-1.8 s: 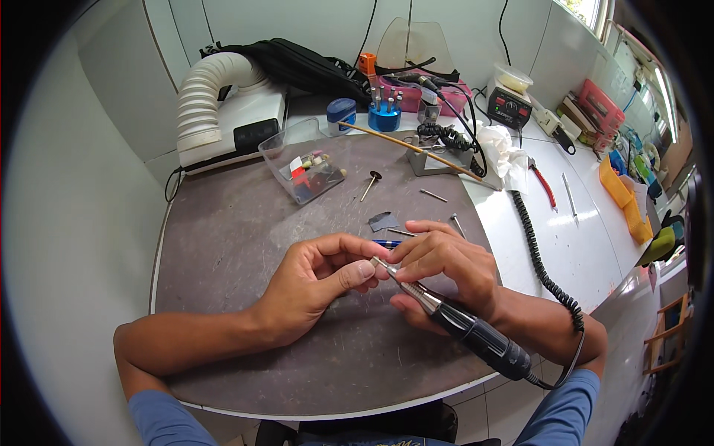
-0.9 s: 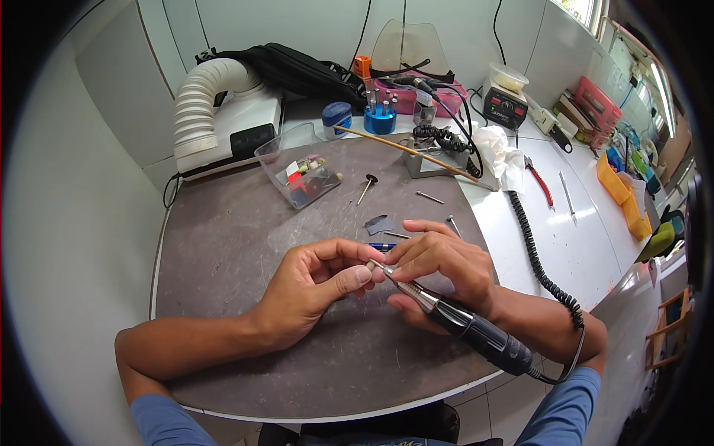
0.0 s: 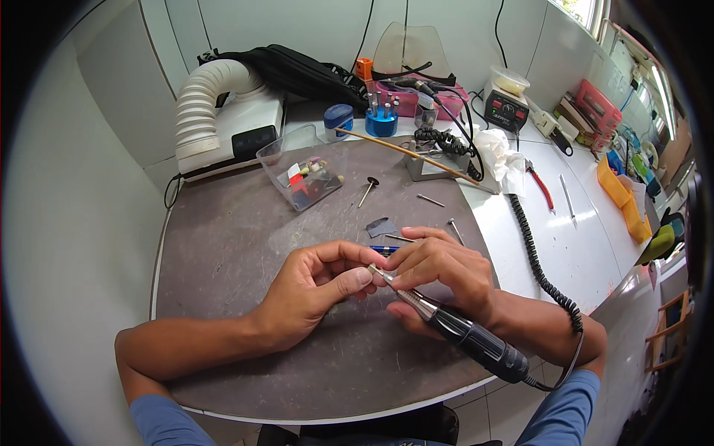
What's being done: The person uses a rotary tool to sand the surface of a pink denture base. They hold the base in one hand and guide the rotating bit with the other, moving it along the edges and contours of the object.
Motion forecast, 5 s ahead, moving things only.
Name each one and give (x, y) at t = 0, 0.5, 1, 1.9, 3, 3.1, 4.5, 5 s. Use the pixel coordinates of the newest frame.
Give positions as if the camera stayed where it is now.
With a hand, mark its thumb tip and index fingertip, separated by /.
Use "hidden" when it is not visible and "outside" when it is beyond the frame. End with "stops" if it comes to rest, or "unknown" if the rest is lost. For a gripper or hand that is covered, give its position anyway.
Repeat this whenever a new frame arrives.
black and silver rotary handpiece: (456, 329) (457, 326) (458, 326) (457, 328) (462, 329) (463, 328) (477, 289) (478, 276)
right hand: (393, 302)/(399, 281) (393, 302)/(402, 281) (392, 303)/(400, 281) (391, 303)/(399, 281) (394, 307)/(402, 285) (395, 305)/(403, 283) (406, 274)/(416, 249) (409, 264)/(417, 244)

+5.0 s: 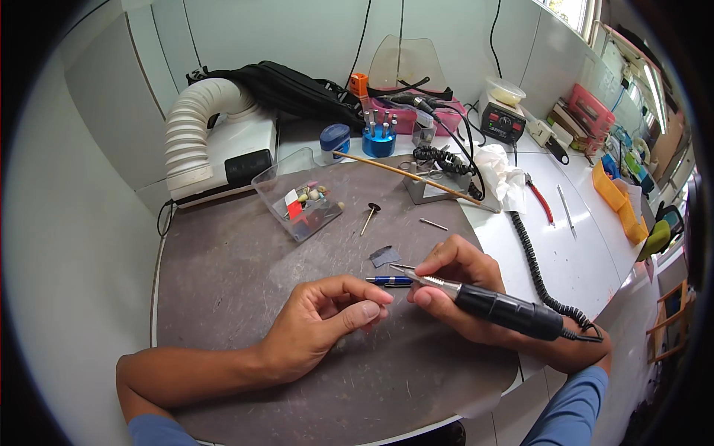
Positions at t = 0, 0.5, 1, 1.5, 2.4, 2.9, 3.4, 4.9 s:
black and silver rotary handpiece: (486, 304) (493, 305) (479, 334) (472, 342) (463, 351) (458, 355) stops
small tooth-coloured dental piece: (382, 306) (372, 293) (370, 289) (379, 295) stops
left hand: (373, 308)/(384, 299) (367, 297)/(375, 287) (369, 299)/(376, 283) (377, 304)/(378, 288) (381, 306)/(379, 293) (381, 311)/(382, 298) stops
right hand: (418, 297)/(425, 274) (424, 294)/(431, 271) (413, 324)/(424, 296) (404, 324)/(416, 298) (397, 329)/(410, 308) (394, 334)/(404, 312) stops

